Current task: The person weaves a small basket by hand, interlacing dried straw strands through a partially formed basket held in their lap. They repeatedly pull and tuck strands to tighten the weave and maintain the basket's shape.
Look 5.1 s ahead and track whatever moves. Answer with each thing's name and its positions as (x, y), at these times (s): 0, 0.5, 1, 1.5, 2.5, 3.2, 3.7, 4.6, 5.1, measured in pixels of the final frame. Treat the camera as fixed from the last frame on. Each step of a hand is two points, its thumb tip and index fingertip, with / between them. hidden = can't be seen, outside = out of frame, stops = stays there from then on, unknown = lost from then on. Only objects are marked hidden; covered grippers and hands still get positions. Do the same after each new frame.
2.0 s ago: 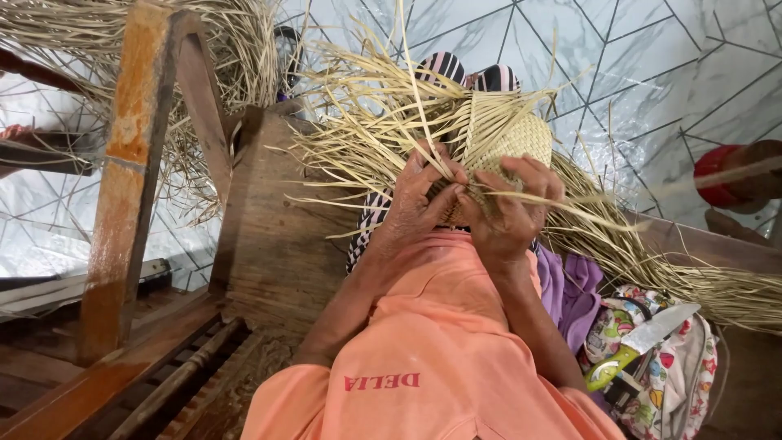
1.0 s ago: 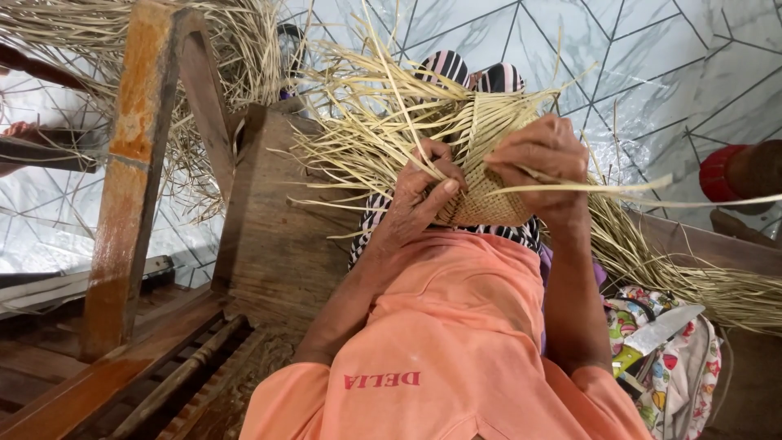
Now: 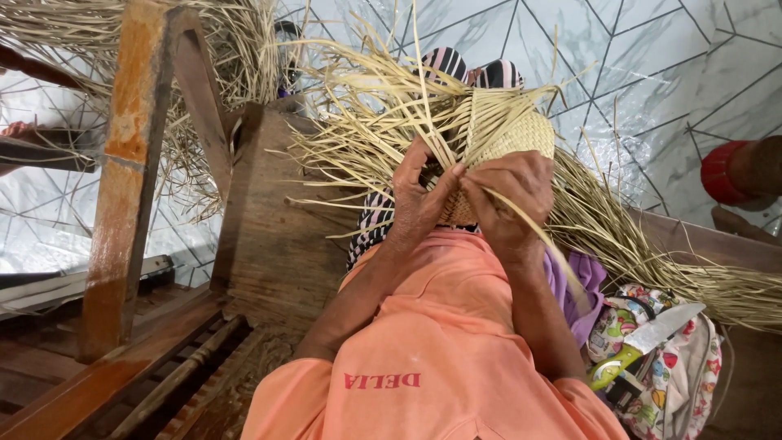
partially woven straw basket: (497, 153) (495, 158) (492, 162) (494, 155) (491, 159) (482, 166) (498, 156) stops
left hand: (462, 162)/(453, 150) (467, 171)/(461, 156) (467, 177)/(462, 162) (467, 176)/(462, 160) (462, 175)/(468, 169) (466, 169)/(460, 161) (466, 155)/(455, 132) (460, 175)/(450, 139) (473, 168)/(464, 131)
right hand: (461, 178)/(467, 179) (501, 144)/(507, 149) (502, 127)/(485, 110) (478, 159)/(481, 151) (480, 183)/(482, 189) (456, 104)/(464, 115) (463, 170)/(477, 169) (549, 130)/(544, 119) (491, 174)/(492, 148)

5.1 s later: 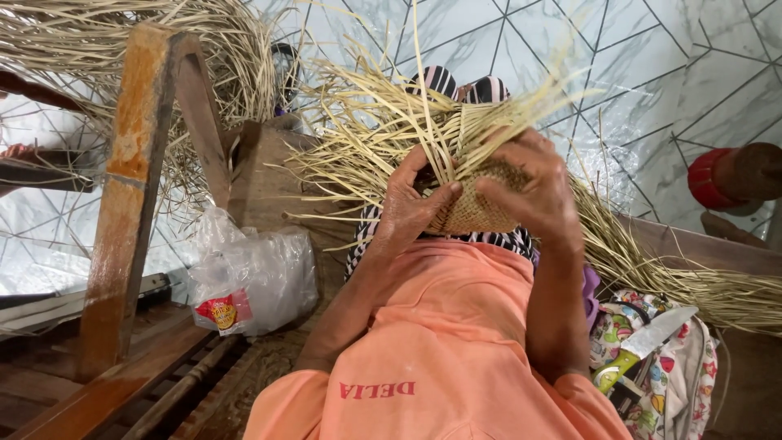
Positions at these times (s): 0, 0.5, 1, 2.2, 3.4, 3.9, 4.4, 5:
left hand: (458, 177)/(448, 142) (458, 176)/(447, 140) (457, 162)/(454, 148) (461, 163)/(449, 162) (464, 164)/(454, 160) (460, 163)/(453, 125) (461, 160)/(465, 150) (458, 155)/(459, 162)
right hand: (475, 182)/(476, 157) (456, 164)/(471, 175) (472, 159)/(475, 165) (474, 148)/(475, 147) (482, 150)/(470, 137) (470, 149)/(474, 154) (477, 149)/(482, 160) (475, 116)/(475, 118)

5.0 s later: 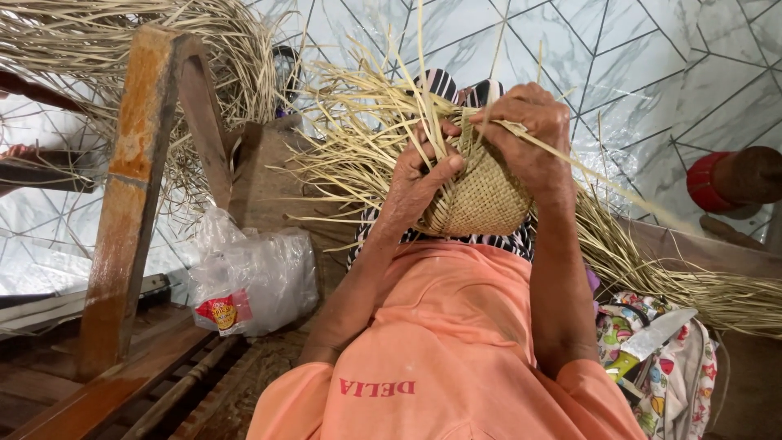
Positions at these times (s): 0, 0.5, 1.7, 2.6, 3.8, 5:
partially woven straw basket: (474, 177) (470, 175) (475, 170) (459, 184) stops
left hand: (461, 158)/(462, 164) (464, 155)/(458, 131) (461, 182)/(436, 144) (459, 133)/(446, 112) (447, 205)/(432, 191) (454, 174)/(432, 135)
right hand: (478, 119)/(478, 120) (461, 119)/(462, 124) (470, 144)/(480, 148) (469, 153)/(478, 157) (466, 147)/(472, 154) (463, 149)/(472, 153)

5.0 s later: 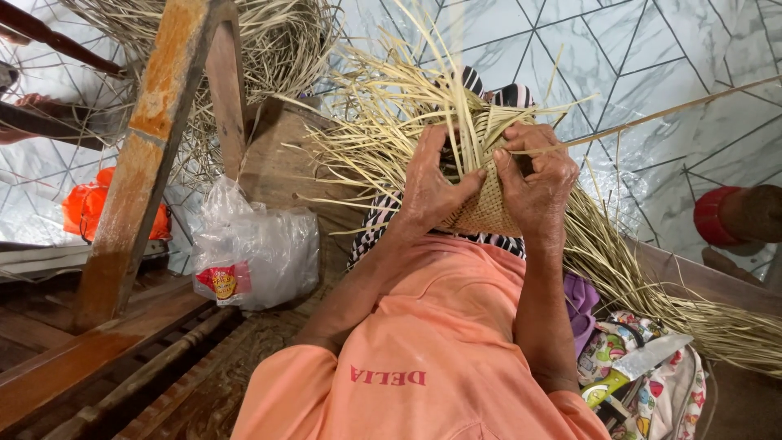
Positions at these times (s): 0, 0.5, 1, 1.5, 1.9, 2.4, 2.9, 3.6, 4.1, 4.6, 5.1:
left hand: (482, 170)/(463, 129) (490, 160)/(483, 141) (475, 148)/(466, 138) (481, 149)/(477, 142) (491, 151)/(485, 135) (502, 140)/(492, 134) (492, 121)/(489, 122) (482, 113)/(477, 102) (401, 124)/(384, 104) (479, 163)/(474, 164) (485, 146)/(482, 146)
right hand: (495, 145)/(504, 150) (501, 150)/(503, 163) (499, 149)/(507, 161) (503, 148)/(512, 163) (506, 147)/(514, 165) (509, 152)/(512, 162) (516, 148)/(520, 160) (518, 130)/(523, 142) (513, 132)/(519, 143) stops

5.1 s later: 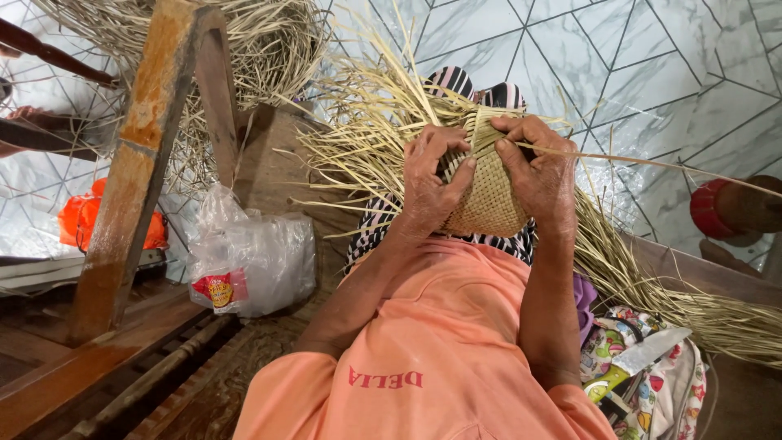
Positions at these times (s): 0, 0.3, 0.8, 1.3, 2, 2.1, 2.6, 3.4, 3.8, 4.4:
partially woven straw basket: (485, 174) (484, 174) (479, 175) (471, 178) (469, 179) (467, 179) (461, 179) (461, 178) (462, 175) (483, 169)
clear plastic bag with red label: (252, 260) (252, 260) (252, 260) (252, 260) (252, 260) (252, 260) (258, 256) (291, 266) stops
left hand: (472, 151)/(469, 150) (474, 156)/(469, 164) (473, 154)/(468, 164) (472, 157)/(465, 165) (471, 164)/(470, 156) (427, 160)/(425, 145) (259, 221)/(206, 221) (269, 205)/(271, 230) (274, 233)/(248, 219) (269, 159)/(258, 157)
right hand: (496, 135)/(503, 149) (497, 132)/(499, 137) (490, 127)/(483, 130) (480, 134)/(475, 129) (485, 132)/(480, 123) (483, 131)/(480, 118) (484, 132)/(480, 116) (483, 134)/(477, 119) (481, 130)/(472, 122) (488, 129)/(483, 123)

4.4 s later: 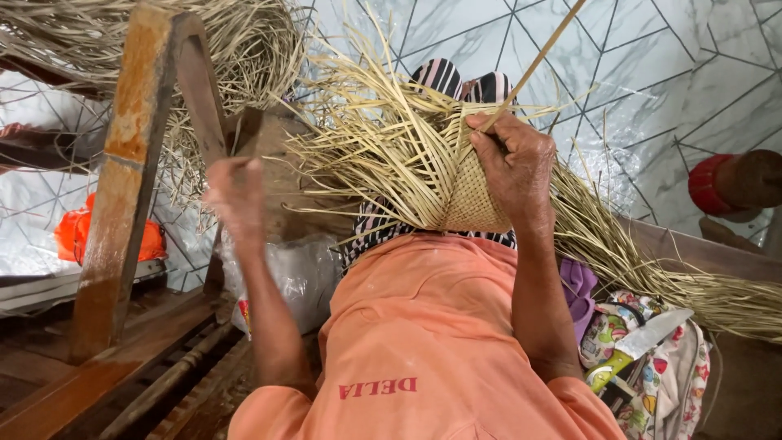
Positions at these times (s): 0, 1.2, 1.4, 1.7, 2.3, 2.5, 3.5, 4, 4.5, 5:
partially woven straw basket: (469, 171) (487, 167) (509, 170) (551, 148) (504, 181) (504, 185) (503, 160) (490, 163) (492, 162) (498, 168)
left hand: (256, 168)/(244, 167) (474, 165)/(437, 166) (508, 171)/(475, 162) (509, 183)/(484, 140) (453, 246)/(465, 187) (455, 254)/(467, 195) (472, 201)/(453, 160) (477, 189)/(458, 154) (481, 188)/(461, 150) (350, 169)/(364, 160)
right hand: (472, 131)/(466, 124) (544, 120)/(542, 123) (559, 130)/(558, 131) (627, 143)/(627, 133) (554, 203)/(556, 200) (550, 211)/(563, 195) (505, 175)/(514, 156) (484, 192)/(484, 172) (502, 152)/(504, 157) (518, 149)/(513, 157)

